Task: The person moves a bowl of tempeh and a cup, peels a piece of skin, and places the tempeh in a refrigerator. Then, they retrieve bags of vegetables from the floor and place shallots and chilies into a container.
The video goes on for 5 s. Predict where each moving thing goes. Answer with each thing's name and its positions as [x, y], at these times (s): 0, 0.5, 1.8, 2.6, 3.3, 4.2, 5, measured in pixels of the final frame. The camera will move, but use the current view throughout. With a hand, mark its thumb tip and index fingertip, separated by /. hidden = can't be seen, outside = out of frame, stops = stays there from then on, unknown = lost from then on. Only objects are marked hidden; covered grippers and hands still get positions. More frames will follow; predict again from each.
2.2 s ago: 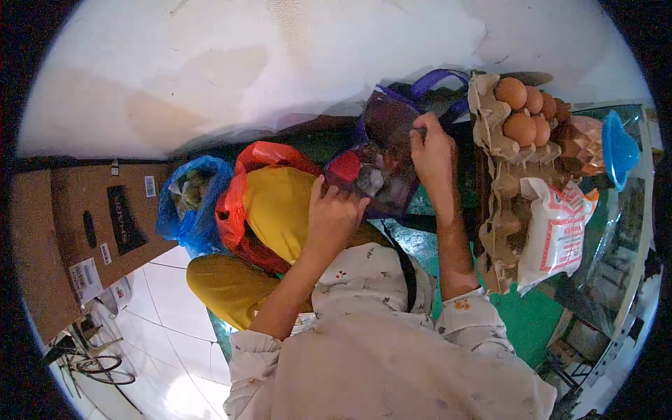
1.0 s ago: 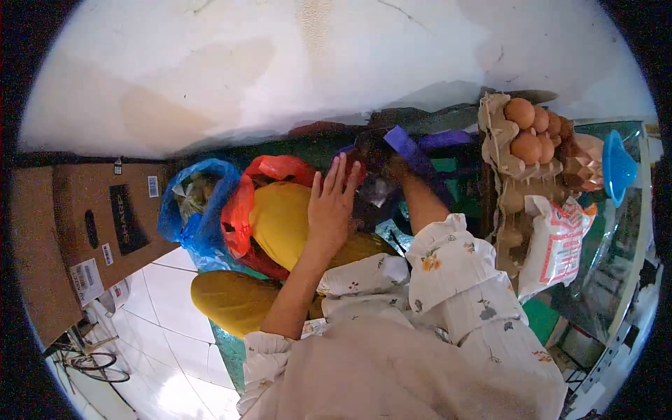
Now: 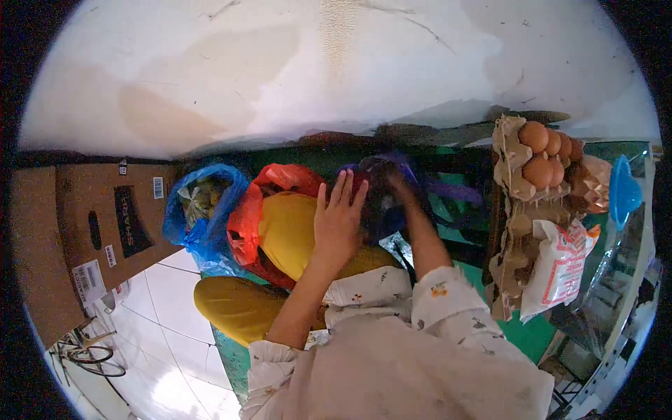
purple mesh tote bag: [384, 195] [402, 196] stops
clear bag of shallots: hidden [391, 202] [247, 235] [222, 235] [213, 240] [47, 318] hidden
small clear bag of red chilies: hidden hidden hidden [452, 197] [473, 61] outside [564, 359]
left hand: [356, 218]/[364, 178] [379, 209]/[381, 172] [252, 245]/[237, 226] [219, 248]/[215, 223] [213, 257]/[206, 226] unknown
right hand: [376, 165]/[376, 156] [396, 181]/[387, 192] [402, 174]/[410, 165] [459, 178]/[462, 165] outside outside [567, 321]/[593, 248]

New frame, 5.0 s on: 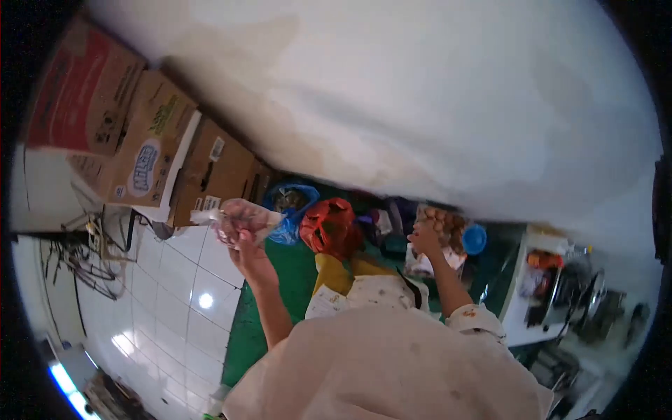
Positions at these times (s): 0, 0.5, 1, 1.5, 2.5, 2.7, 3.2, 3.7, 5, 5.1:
clear bag of shallots: [244, 222] [303, 213] [425, 241] [447, 234] [528, 363] [527, 385] [524, 401] outside outside outside
small clear bag of red chilies: [415, 248] [409, 311] [427, 328] [412, 338] [450, 380] [443, 393] outside outside outside outside
left hand: [242, 231]/[235, 218] [299, 222]/[288, 195] [423, 246]/[416, 219] [445, 242]/[440, 218] [529, 366]/[533, 354] [530, 387]/[530, 379] [527, 401]/[524, 400] outside outside outside
right hand: [409, 233]/[418, 223] [409, 306]/[417, 305] [429, 321]/[430, 320] [415, 329]/[423, 329] [460, 382]/[456, 383] [451, 394]/[448, 394] outside outside outside outside

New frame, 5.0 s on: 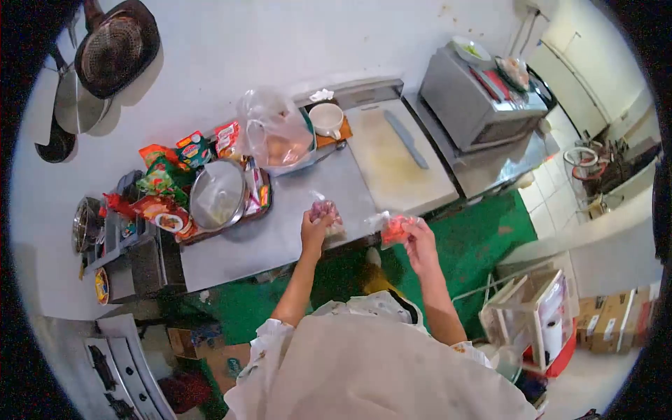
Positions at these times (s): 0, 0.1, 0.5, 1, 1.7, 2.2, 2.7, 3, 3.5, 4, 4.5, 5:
small clear bag of red chilies: [394, 230] [389, 193] [378, 146] [380, 143] [372, 154] [374, 167] [369, 188] [361, 176] [361, 182] [364, 158] [363, 153] [364, 161]
left hand: [331, 211]/[322, 208] [335, 200]/[324, 198] [358, 156]/[342, 148] [361, 138]/[357, 138] [366, 154]/[359, 151] [367, 170]/[363, 166] [362, 182]/[357, 182] [358, 175]/[352, 174] [351, 174]/[348, 173] [351, 158]/[347, 158] [354, 151]/[350, 151] [354, 162]/[350, 161]
right hand: [406, 221]/[404, 215] [401, 192]/[401, 189] [383, 152]/[388, 152] [388, 135]/[387, 132] [371, 151]/[376, 151] [371, 166]/[376, 165] [365, 188]/[369, 181] [362, 181]/[366, 175] [361, 180]/[363, 173] [364, 151]/[364, 149] [363, 151]/[365, 147] [364, 162]/[365, 157]

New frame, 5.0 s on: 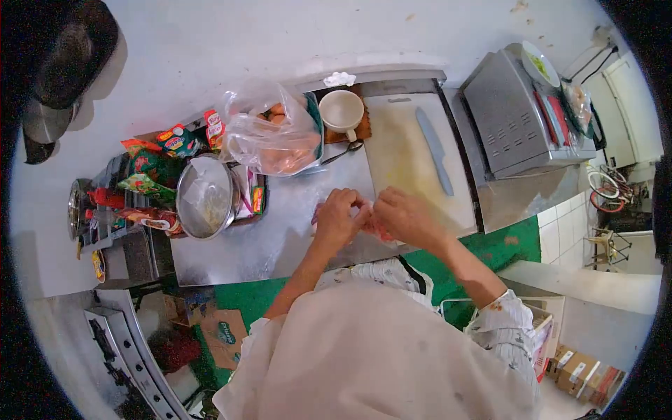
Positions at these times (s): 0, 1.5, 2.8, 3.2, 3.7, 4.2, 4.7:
small clear bag of red chilies: [376, 226] [449, 177] [367, 205] [354, 197] [411, 283] hidden hidden
blue-grey kitchen knife: [435, 150] [435, 150] [409, 167] [378, 189] hidden hidden hidden
left hand: [366, 206]/[360, 203] [433, 169]/[428, 164] [358, 184]/[354, 185] [351, 189]/[349, 181] [450, 293]/[450, 272] outside/[470, 414] outside
right hand: [377, 215]/[380, 208] [441, 164]/[436, 165] [416, 204]/[424, 187] [382, 229]/[387, 221] [422, 358]/[431, 353] outside outside

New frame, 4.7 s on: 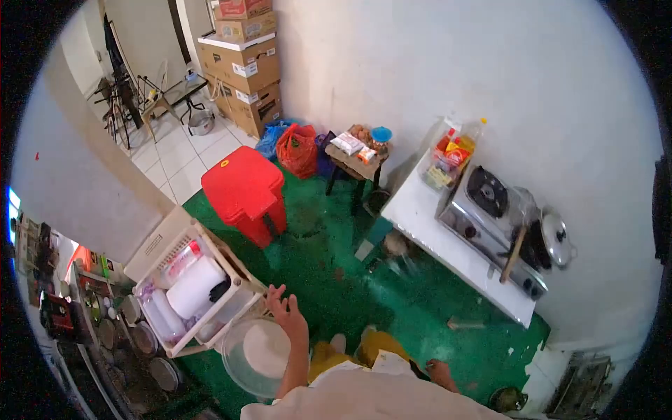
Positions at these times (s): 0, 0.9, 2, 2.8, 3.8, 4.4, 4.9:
left hand: [290, 295]/[282, 286] [233, 150]/[230, 150] [268, 136]/[267, 137] [345, 187]/[345, 186] [343, 186]/[342, 184] [358, 204]/[358, 205] [360, 215]/[359, 220]
right hand: [425, 366]/[427, 363] [321, 160]/[320, 159] [328, 185]/[329, 188] [367, 212]/[369, 212] [385, 219]/[392, 220] [395, 225]/[399, 223] [385, 214]/[384, 216]

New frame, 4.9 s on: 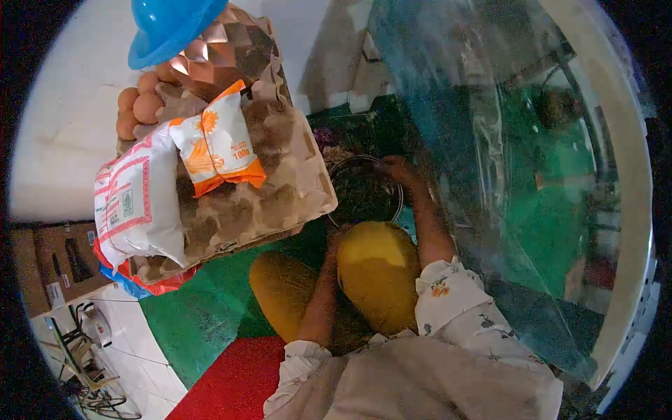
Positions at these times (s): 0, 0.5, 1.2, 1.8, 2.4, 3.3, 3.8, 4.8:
steel bowl of green beans: [364, 192] [363, 209] [365, 221] [355, 222] [354, 220] [338, 266] [303, 314] hidden
clear container of sliced aromatics: [349, 141] [346, 144] [359, 150] [370, 127] [331, 111] [376, 201] [363, 255] hidden
left hand: [349, 219]/[350, 219] [344, 241]/[344, 240] [347, 247]/[346, 245] [340, 239]/[338, 237] [341, 239]/[340, 237] [345, 272]/[339, 269] [329, 321]/[332, 317] unknown
right hand: [380, 164]/[378, 166] [383, 154]/[388, 157] [384, 169]/[391, 172] [399, 169]/[392, 174] [400, 164]/[395, 169] [411, 220]/[415, 212] [412, 262]/[414, 253] [457, 408]/[454, 389]

